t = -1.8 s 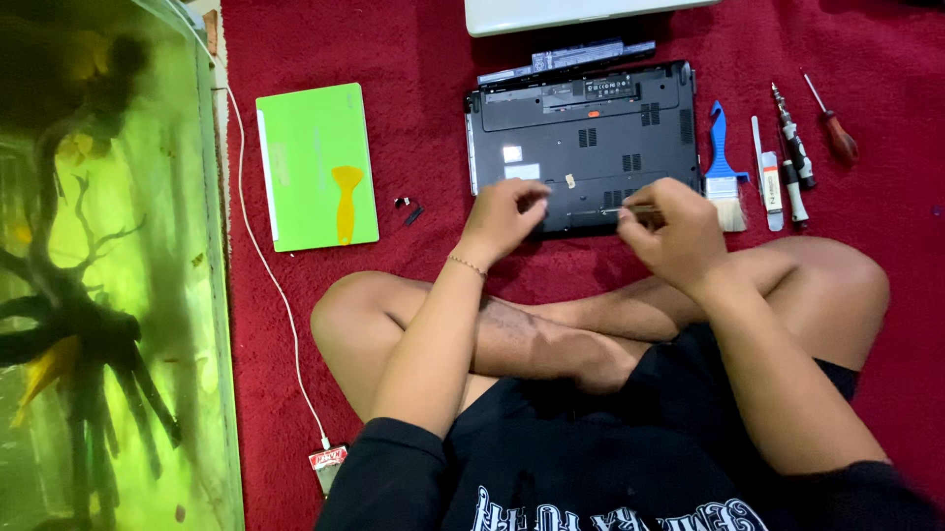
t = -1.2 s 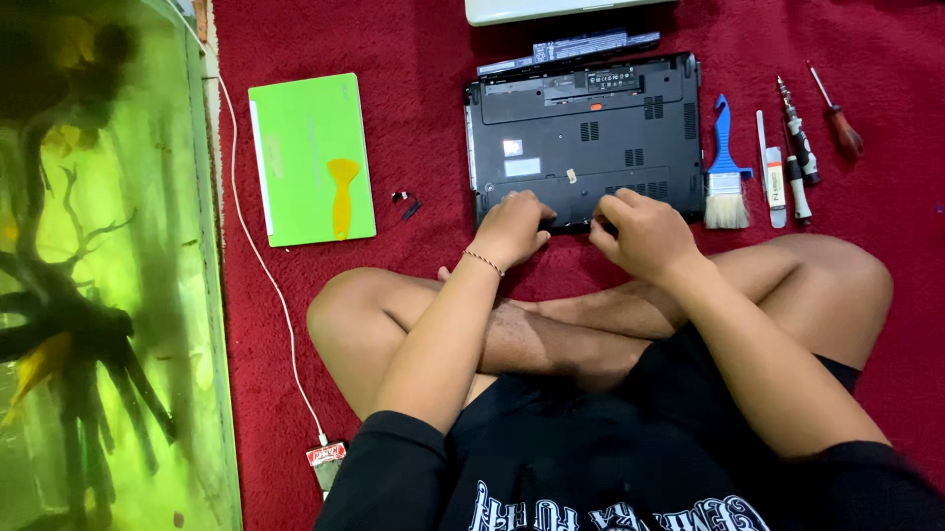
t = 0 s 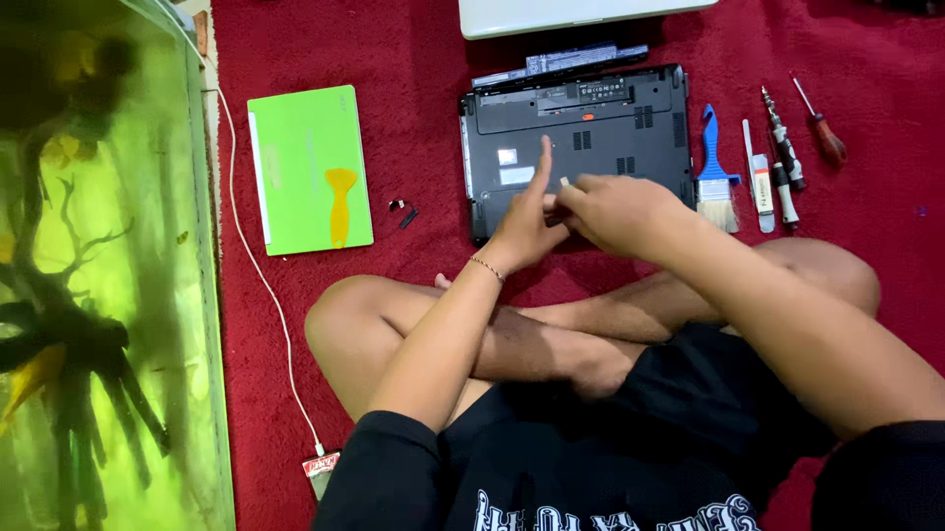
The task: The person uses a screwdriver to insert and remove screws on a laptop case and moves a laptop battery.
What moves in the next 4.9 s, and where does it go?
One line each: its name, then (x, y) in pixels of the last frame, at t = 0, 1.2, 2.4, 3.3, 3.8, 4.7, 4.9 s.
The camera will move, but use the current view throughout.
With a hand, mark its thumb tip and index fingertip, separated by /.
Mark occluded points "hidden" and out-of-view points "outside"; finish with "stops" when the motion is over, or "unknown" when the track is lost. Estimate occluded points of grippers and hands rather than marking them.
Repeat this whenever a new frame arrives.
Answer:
left hand: (578, 228)/(549, 140) (549, 232)/(557, 184) (548, 233)/(542, 177) (558, 229)/(545, 175) (564, 227)/(547, 175) (557, 227)/(545, 173) (556, 231)/(545, 174)
right hand: (572, 218)/(572, 201) (575, 216)/(585, 216) (564, 223)/(572, 214) (572, 220)/(582, 211) (565, 222)/(578, 210) (580, 220)/(581, 217) (573, 226)/(575, 225)

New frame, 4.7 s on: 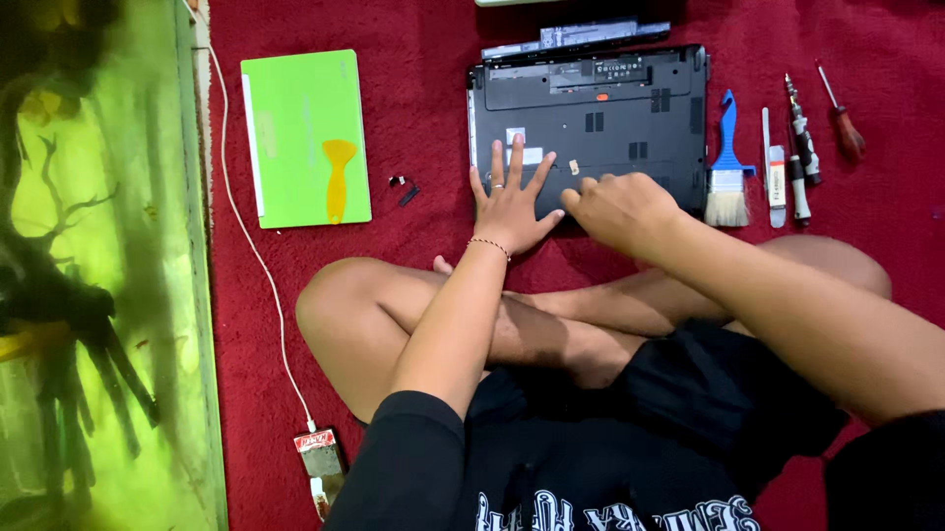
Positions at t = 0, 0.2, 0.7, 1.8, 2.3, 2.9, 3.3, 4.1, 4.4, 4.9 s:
small thin red-handled screwdriver: (570, 211) (567, 215) (576, 216) (576, 276) stops
black laptop: (588, 137) (588, 137) (588, 137) (589, 138) (581, 152) (576, 163) stops
black laptop battery: (579, 40) (579, 40) (579, 40) (579, 40) (579, 40) (568, 41) (576, 58) (572, 91) (578, 57) (576, 50)
left hand: (562, 212)/(553, 155) (561, 216)/(553, 156) (540, 233)/(542, 150) (493, 177)/(462, 150) (497, 153)/(461, 131) (499, 131)/(469, 77) (497, 136)/(464, 74) (494, 128)/(476, 82) (491, 125)/(461, 71) (481, 122)/(454, 69)
right hand: (587, 207)/(587, 203) (579, 212)/(581, 211) (583, 214)/(590, 203) (679, 134)/(713, 104) (657, 137)/(697, 121) (594, 59)/(600, 13) (601, 76)/(611, 52) (577, 115)/(591, 77) (586, 83)/(590, 38) (602, 89)/(605, 76)

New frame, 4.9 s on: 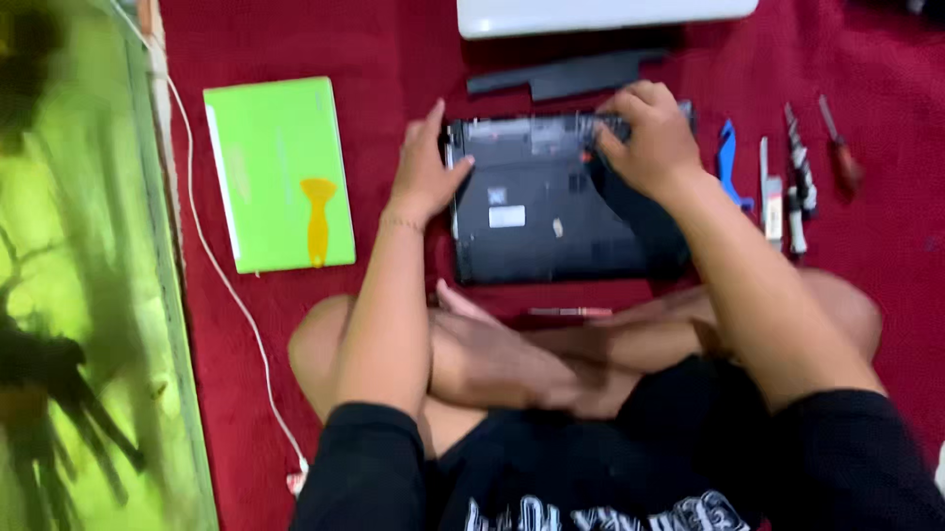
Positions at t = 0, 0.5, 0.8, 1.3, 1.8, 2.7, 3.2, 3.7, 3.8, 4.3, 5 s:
small thin red-handled screwdriver: (571, 311) (560, 304) (546, 270) (497, 235) (477, 247) (469, 244) (454, 245) (455, 240) (450, 247) (449, 246) (465, 251)
left hand: (470, 158)/(440, 101) (424, 240)/(416, 215) (409, 248)/(407, 232) (458, 253)/(451, 262) (460, 253)/(446, 261) (445, 249)/(451, 238) (463, 233)/(466, 220) (472, 230)/(473, 223) (459, 231)/(460, 226) (458, 222)/(467, 213) (461, 242)/(466, 229)
right hand: (601, 128)/(604, 114) (570, 299)/(571, 297) (550, 285)/(560, 276) (500, 238)/(506, 228) (476, 252)/(480, 242) (484, 241)/(487, 244) (464, 250)/(457, 235) (462, 239)/(464, 227) (459, 258)/(460, 242) (439, 249)/(458, 228) (472, 238)/(475, 224)

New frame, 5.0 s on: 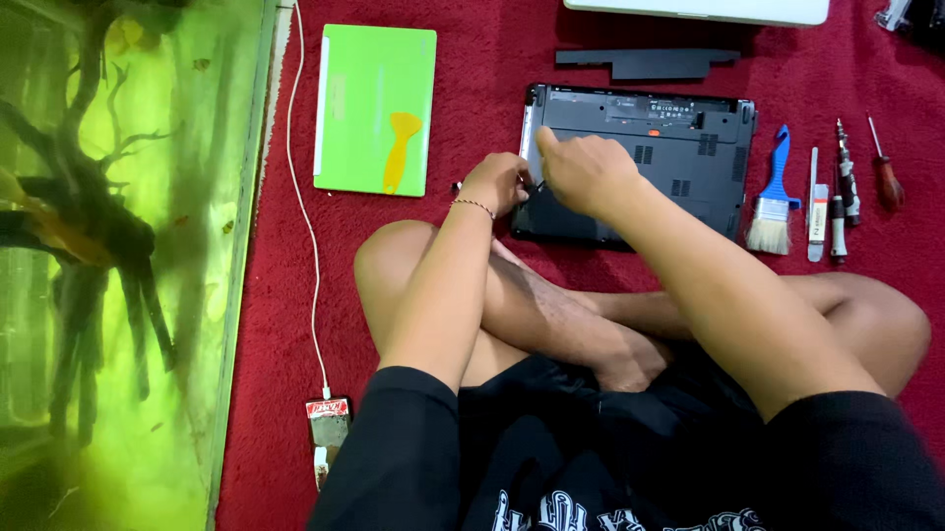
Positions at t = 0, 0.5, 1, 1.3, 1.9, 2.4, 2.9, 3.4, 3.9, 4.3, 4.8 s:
small thin red-handled screwdriver: (540, 184) (544, 185) (598, 172) (772, 153) (769, 178) (769, 178) (769, 178) (769, 178) hidden hidden hidden
black and silver precision screwdriver: (848, 174) (848, 174) (848, 174) (848, 174) (853, 161) (906, 150) (697, 190) (689, 193) (692, 188) (667, 175) (668, 171)
left hand: (523, 198)/(530, 186) (533, 193)/(538, 188) (539, 191)/(534, 189) (543, 189)/(532, 181) (539, 190)/(529, 182) (543, 185)/(532, 184) (551, 183)/(541, 175) (550, 184)/(544, 182) (515, 151)/(513, 153) (524, 146)/(516, 131) (616, 188)/(612, 163)
right hand: (554, 166)/(558, 156) (556, 166)/(553, 155) (604, 164)/(610, 157) (783, 164)/(786, 153) (823, 177)/(829, 174) (928, 167)/(917, 170) (712, 196)/(718, 180) (702, 197)/(712, 187) (690, 189)/(703, 180) (667, 172)/(676, 169) (667, 174)/(684, 152)

